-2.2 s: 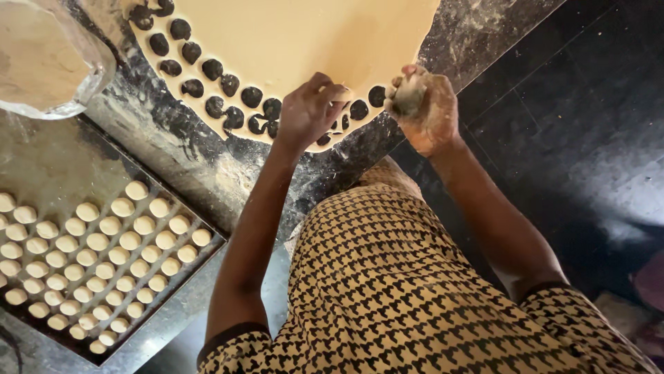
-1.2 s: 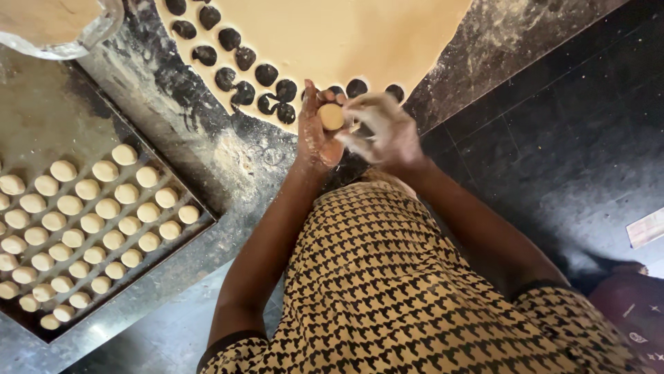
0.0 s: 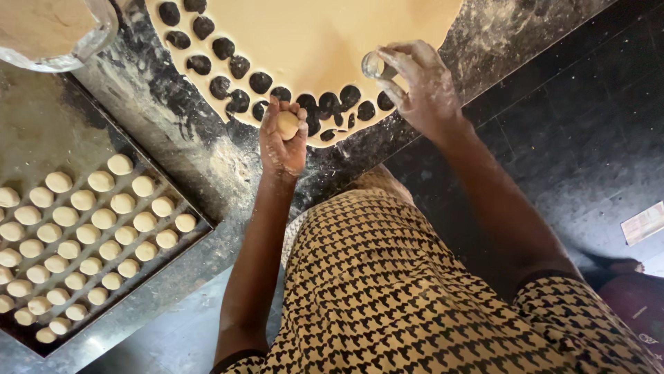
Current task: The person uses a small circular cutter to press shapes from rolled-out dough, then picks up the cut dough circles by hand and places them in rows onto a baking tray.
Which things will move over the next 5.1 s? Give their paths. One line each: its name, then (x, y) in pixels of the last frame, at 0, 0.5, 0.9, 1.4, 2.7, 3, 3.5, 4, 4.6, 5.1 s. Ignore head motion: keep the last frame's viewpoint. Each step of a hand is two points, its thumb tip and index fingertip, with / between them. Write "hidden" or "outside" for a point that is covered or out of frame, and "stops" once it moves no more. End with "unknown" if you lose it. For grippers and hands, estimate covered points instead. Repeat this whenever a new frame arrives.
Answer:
small round metal cutter: (377, 65) (393, 63) (404, 71) (365, 139) hidden hidden (373, 102) (367, 100) (348, 146) (358, 138)
pale dough circle: hidden hidden hidden hidden hidden hidden hidden hidden (298, 128) (305, 142)
pale dough circle: (287, 125) (315, 119) (324, 121) hidden hidden hidden hidden hidden hidden (312, 146)
pale dough circle: hidden (366, 78) (366, 78) (366, 78) (364, 79) (357, 85) (343, 96) (321, 105) (317, 115) (334, 136)
left hand: (271, 99)/(282, 105) (309, 97)/(318, 99) (329, 98)/(333, 100) (343, 115)/(332, 92) (319, 116)/(317, 99) (320, 116)/(318, 101) (325, 106)/(336, 113) (324, 108)/(324, 107) (323, 120)/(313, 100) (341, 146)/(316, 88)
right hand: (381, 81)/(384, 55) (398, 65)/(403, 44) (423, 57)/(416, 46) (361, 125)/(355, 119) (367, 93)/(372, 73) (369, 80)/(372, 63) (348, 100)/(353, 89) (345, 110)/(341, 89) (328, 126)/(328, 118) (330, 151)/(333, 118)

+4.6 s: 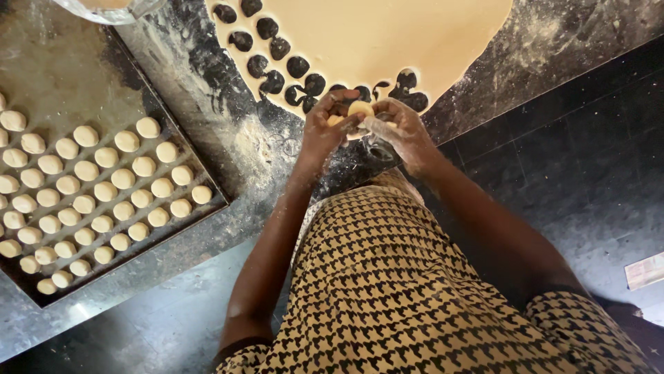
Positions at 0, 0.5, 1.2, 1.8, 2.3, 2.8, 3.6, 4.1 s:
small round metal cutter: (382, 145) (394, 139) (389, 145) (327, 142) (222, 197) (149, 202) hidden hidden
pale dough circle: (335, 121) (343, 134) (342, 142) (277, 161) (178, 215) hidden hidden hidden
pale dough circle: hidden (354, 136) (348, 144) (218, 199) (25, 309) outside outside outside
pale dough circle: (360, 109) (375, 131) (370, 138) (298, 152) (184, 208) (105, 216) (95, 123) (79, 131)
left hand: (361, 116)/(355, 95) (378, 143)/(364, 83) (375, 147)/(356, 88) (315, 157)/(267, 101) (212, 204)/(163, 164) (111, 223)/(57, 196) (69, 236)/(50, 222) (74, 225)/(75, 207)
right hand: (367, 122)/(366, 115) (365, 147)/(373, 116) (364, 156)/(364, 124) (309, 170)/(298, 119) (221, 215)/(186, 192) (146, 221)/(115, 199) (127, 135)/(107, 100) (108, 137)/(88, 104)

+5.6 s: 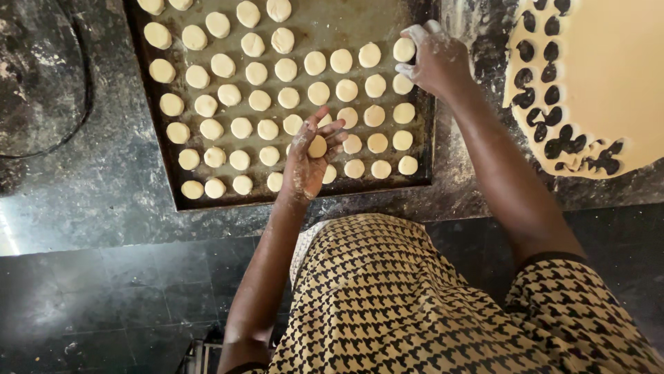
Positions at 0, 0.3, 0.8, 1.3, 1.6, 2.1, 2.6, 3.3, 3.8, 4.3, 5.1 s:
pale dough circle: (317, 146) (319, 148) (316, 148) (315, 147) (312, 144) (319, 123) (336, 33) (324, 40) stops
left hand: (309, 125)/(325, 111) (312, 126)/(327, 111) (310, 126)/(324, 110) (309, 124)/(324, 108) (301, 122)/(319, 106) (281, 122)/(308, 95) (277, 135)/(303, 106) (287, 137)/(314, 120) (445, 300)/(468, 280) (509, 369)/outside outside
right hand: (398, 70)/(407, 32) (396, 68)/(405, 24) (374, 70)/(382, 39) (355, 68)/(360, 45) (344, 82)/(345, 51) (325, 134)/(320, 105) (339, 47)/(329, 6) (352, 45)/(351, 15) (429, 230)/(420, 224) (445, 233)/(435, 231) (539, 217)/(529, 203)

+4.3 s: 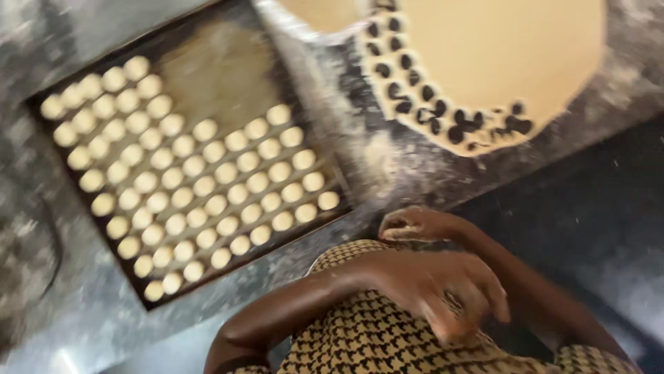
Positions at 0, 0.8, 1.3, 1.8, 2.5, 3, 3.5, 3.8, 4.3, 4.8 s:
small round metal cutter: hidden (460, 177) (453, 180) (454, 179) (456, 178) (424, 83) (311, 10) outside (375, 130) (400, 124)
left hand: (458, 336)/(496, 351) (568, 330)/(590, 330) (566, 336)/(581, 325) (567, 339)/(571, 323) (554, 331)/(540, 313) (445, 233)/(440, 190) (403, 210)/(398, 172) (396, 210)/(392, 170) (373, 163)/(365, 140) (411, 156)/(399, 131)
right hand: (386, 237)/(381, 239) (451, 190)/(442, 182) (442, 193)/(431, 184) (439, 190)/(429, 183) (445, 171)/(433, 170) (433, 94)/(433, 68) outside outside (378, 137)/(379, 121) (403, 138)/(406, 115)

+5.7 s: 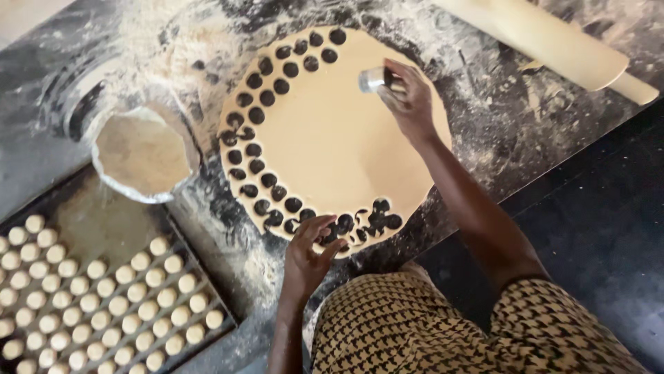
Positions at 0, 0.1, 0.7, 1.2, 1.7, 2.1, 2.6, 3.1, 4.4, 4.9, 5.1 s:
small round metal cutter: (375, 79) (364, 65) (354, 58) (343, 137) (386, 60) (374, 41) (340, 156) (385, 80) (397, 78) (393, 47) (400, 40)
pale dough circle: hidden hidden hidden hidden (318, 200) (296, 208) (321, 192) hidden hidden hidden hidden
pale dough circle: hidden hidden hidden hidden hidden hidden hidden hidden (323, 190) (307, 194) (310, 194)
left hand: (344, 242)/(333, 217) (345, 236)/(333, 212) (346, 222)/(334, 199) (302, 163)/(319, 151) (305, 178)/(318, 185) (276, 194)/(291, 190) (303, 176)/(318, 171) (300, 185)/(310, 191) (304, 178)/(320, 171) (291, 186)/(302, 179) (290, 180)/(309, 174)
right hand: (376, 95)/(384, 65) (368, 75)/(371, 48) (352, 63)/(350, 50) (352, 148)/(357, 121) (389, 66)/(394, 38) (379, 52)/(376, 28) (350, 169)/(350, 142) (389, 90)/(393, 63) (405, 89)/(414, 62) (396, 55)/(399, 32) (402, 41)/(409, 18)

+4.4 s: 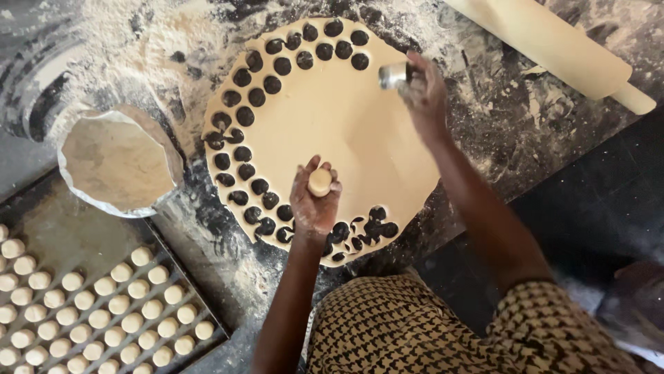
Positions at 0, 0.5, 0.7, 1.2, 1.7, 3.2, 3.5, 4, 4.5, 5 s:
small round metal cutter: (393, 75) (389, 48) (395, 41) (415, 60) hidden (288, 282) (228, 309) (128, 351) hidden hidden
pale dough circle: (320, 181) (303, 185) (306, 185) (305, 188) (298, 199) (257, 288) (212, 333) outside outside outside
pale dough circle: hidden hidden (382, 56) (379, 47) (381, 50) (251, 281) (206, 323) (96, 367) (49, 279) (53, 285)
left hand: (301, 168)/(317, 162) (288, 176)/(298, 170) (287, 170)/(306, 166) (289, 177)/(303, 171) (283, 189)/(295, 183) (266, 276)/(262, 268) (213, 320)/(214, 309) (100, 371)/(107, 357) outside outside
right hand: (401, 85)/(409, 60) (391, 56)/(394, 34) (398, 42)/(405, 20) (411, 33)/(411, 35) (379, 51)/(391, 42) (265, 277)/(263, 266) (228, 316)/(199, 308) (119, 369)/(103, 346) (73, 287)/(48, 258) (65, 291)/(49, 271)

